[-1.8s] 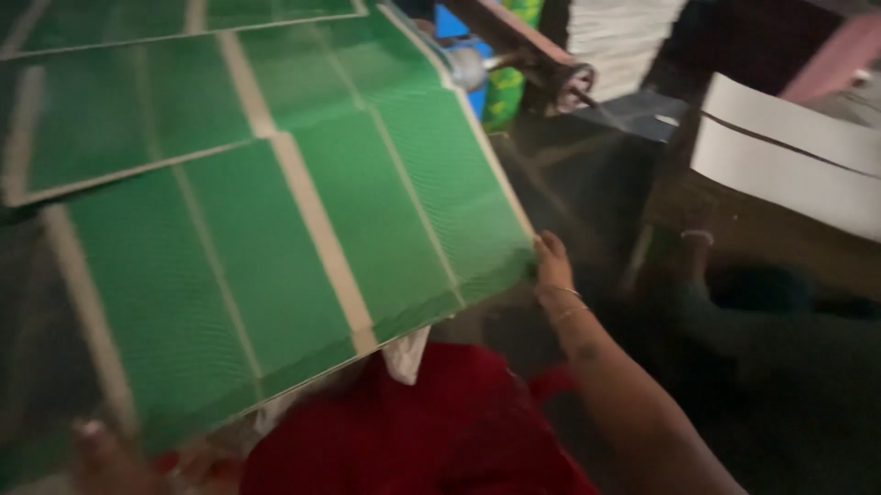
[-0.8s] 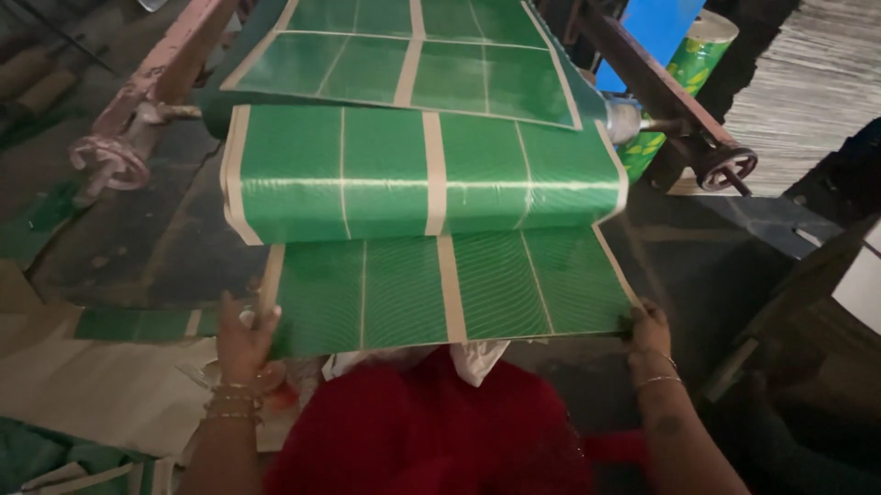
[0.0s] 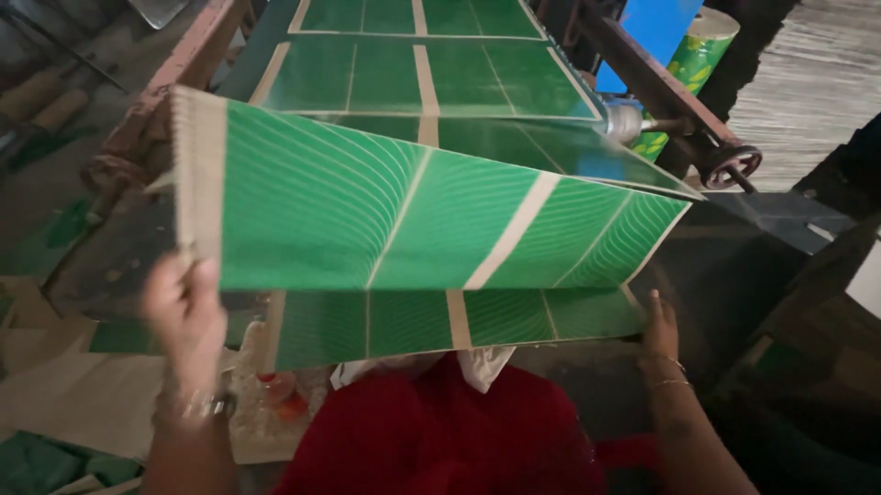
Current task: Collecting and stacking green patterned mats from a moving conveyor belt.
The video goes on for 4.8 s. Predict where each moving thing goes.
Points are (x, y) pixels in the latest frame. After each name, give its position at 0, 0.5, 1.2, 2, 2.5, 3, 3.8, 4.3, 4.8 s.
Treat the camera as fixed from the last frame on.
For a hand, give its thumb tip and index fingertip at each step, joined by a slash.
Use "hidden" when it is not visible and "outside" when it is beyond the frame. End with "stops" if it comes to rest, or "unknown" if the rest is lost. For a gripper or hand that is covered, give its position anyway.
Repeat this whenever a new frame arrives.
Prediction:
stack of green patterned mats: (454, 319) (450, 306) (443, 287) (443, 312) (439, 281) (442, 338) (470, 339) (452, 268) (445, 297)
green patterned mat: (461, 220) (432, 255) (447, 278) hidden hidden hidden hidden hidden hidden
green patterned mat: hidden hidden (428, 97) (428, 97) (439, 244) (457, 231) (482, 237) hidden hidden
left hand: (206, 263)/(210, 270) (158, 267)/(163, 272) (258, 276)/(255, 279) (237, 331)/(228, 336) (256, 304)/(236, 310) (254, 284)/(239, 277) (299, 296)/(298, 293) (272, 304)/(255, 299) (363, 382)/(328, 310)
right hand: (656, 292)/(652, 293) (643, 293)/(639, 290) (632, 299)/(635, 301) (644, 285)/(647, 282) (621, 296)/(638, 289) (635, 294)/(642, 295) (657, 293)/(650, 296) (633, 296)/(636, 291) (573, 309)/(603, 284)

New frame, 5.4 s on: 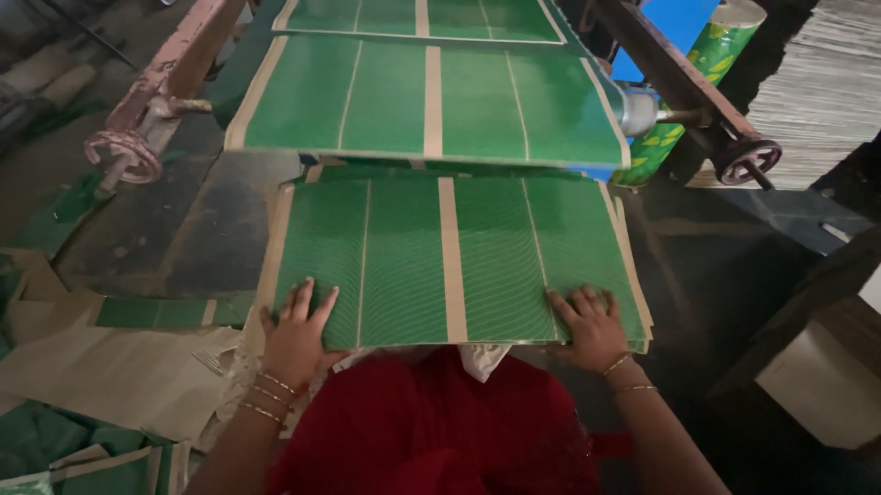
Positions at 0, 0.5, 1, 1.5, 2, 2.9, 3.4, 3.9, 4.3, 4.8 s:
stack of green patterned mats: (452, 261) (448, 303) (449, 253) (455, 298) (449, 254) (438, 253) (452, 254) (453, 285) (468, 327) (472, 271)
green patterned mat: hidden hidden hidden hidden hidden (419, 91) (419, 91) (419, 91) (463, 226) (473, 234)
left hand: (357, 353)/(334, 288) (251, 302)/(223, 307) (268, 303)/(249, 303) (227, 308)/(248, 307) (251, 313)/(249, 312) (237, 307)/(235, 307) (252, 300)/(235, 293) (268, 300)/(240, 289) (286, 291)/(269, 274) (280, 287)/(267, 247)
right hand: (546, 354)/(547, 288) (555, 341)/(561, 274) (568, 319)/(579, 282) (662, 286)/(643, 307) (643, 294)/(644, 299) (640, 288)/(649, 289) (645, 290)/(650, 294) (644, 290)/(651, 292) (651, 285)/(653, 279) (671, 291)/(679, 281)

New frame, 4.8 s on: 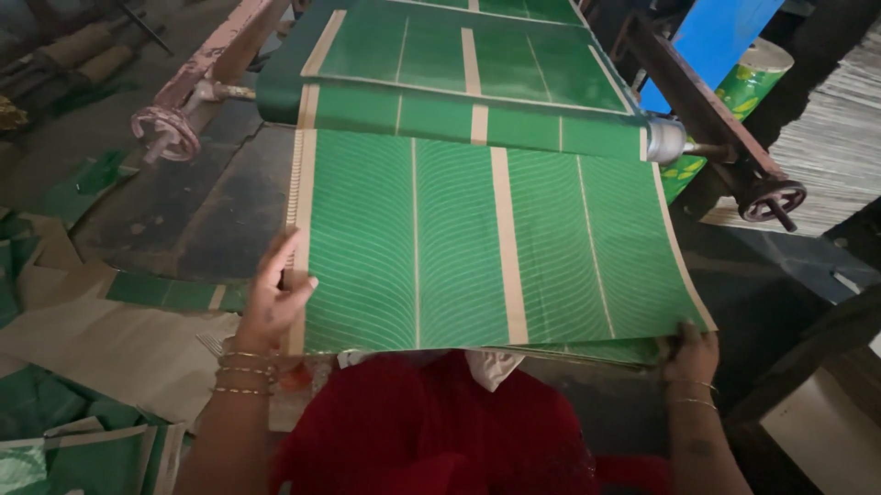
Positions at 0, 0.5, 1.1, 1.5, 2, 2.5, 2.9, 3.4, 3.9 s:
stack of green patterned mats: (489, 282) (487, 263) (468, 255) (474, 258) (470, 287) (479, 258) (479, 291) (480, 258) (480, 271)
left hand: (310, 274)/(302, 233) (319, 291)/(287, 259) (262, 279)/(238, 269) (278, 281)/(268, 280) (268, 282)/(268, 294) (289, 285)/(278, 276) (289, 287)/(272, 275) (302, 283)/(282, 269) (294, 274)/(282, 264)
right hand: (687, 324)/(696, 315) (675, 325)/(679, 318) (662, 312)/(668, 311) (659, 318)/(663, 313) (660, 316)/(661, 325) (665, 316)/(673, 311) (658, 320)/(674, 313) (665, 318)/(665, 311) (659, 313)/(667, 308)

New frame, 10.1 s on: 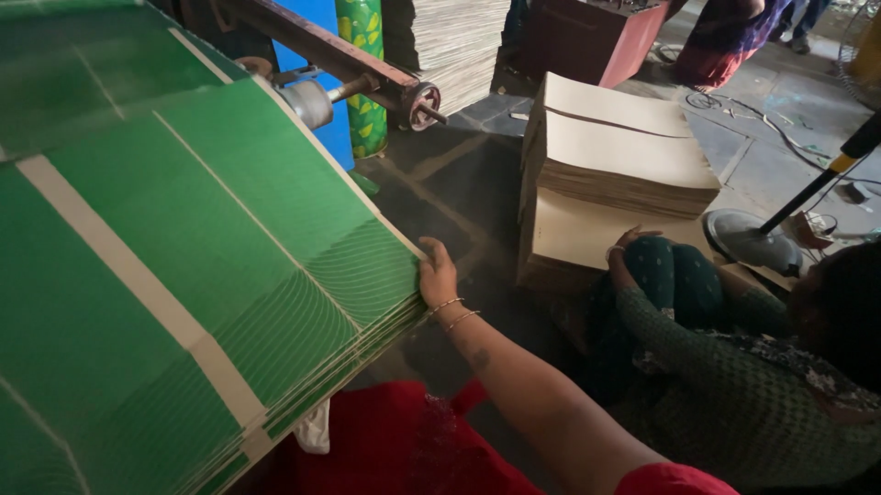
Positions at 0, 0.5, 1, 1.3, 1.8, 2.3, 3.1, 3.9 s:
stack of green patterned mats: (207, 371) (183, 337) (215, 385) (201, 354) (230, 327) (257, 331) (254, 359) (250, 346)
curled green patterned mat: hidden hidden outside outside outside (105, 216) outside (238, 320)
right hand: (424, 258)/(424, 238) (417, 257)/(414, 247) (419, 255)/(415, 245) (422, 247)/(421, 240) (427, 250)/(422, 244) (431, 247)/(429, 242) (421, 250)/(420, 246) (444, 231)/(446, 232)

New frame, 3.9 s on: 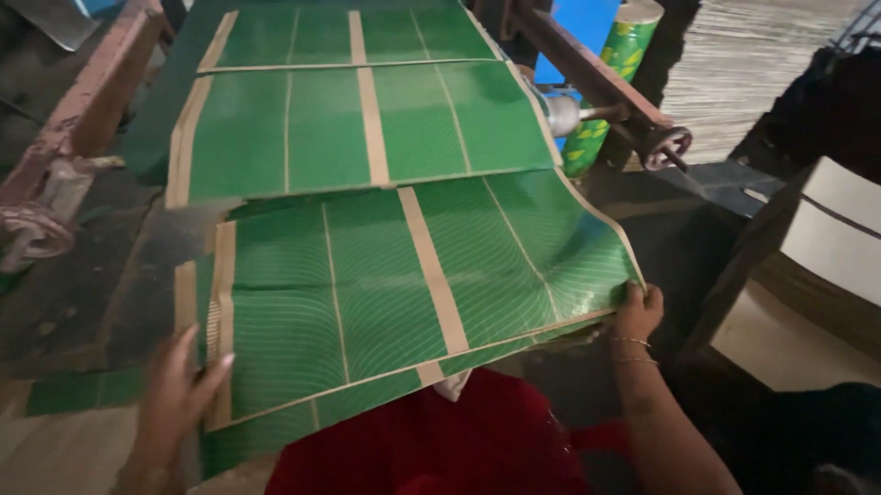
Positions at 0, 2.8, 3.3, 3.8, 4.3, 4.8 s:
stack of green patterned mats: (427, 302) (385, 254) (389, 304) (384, 278) (418, 313) (401, 264)
right hand: (632, 281)/(631, 283) (606, 285)/(607, 275) (607, 287)/(609, 273) (603, 282)/(605, 270) (617, 281)/(620, 271) (606, 278)/(604, 268)

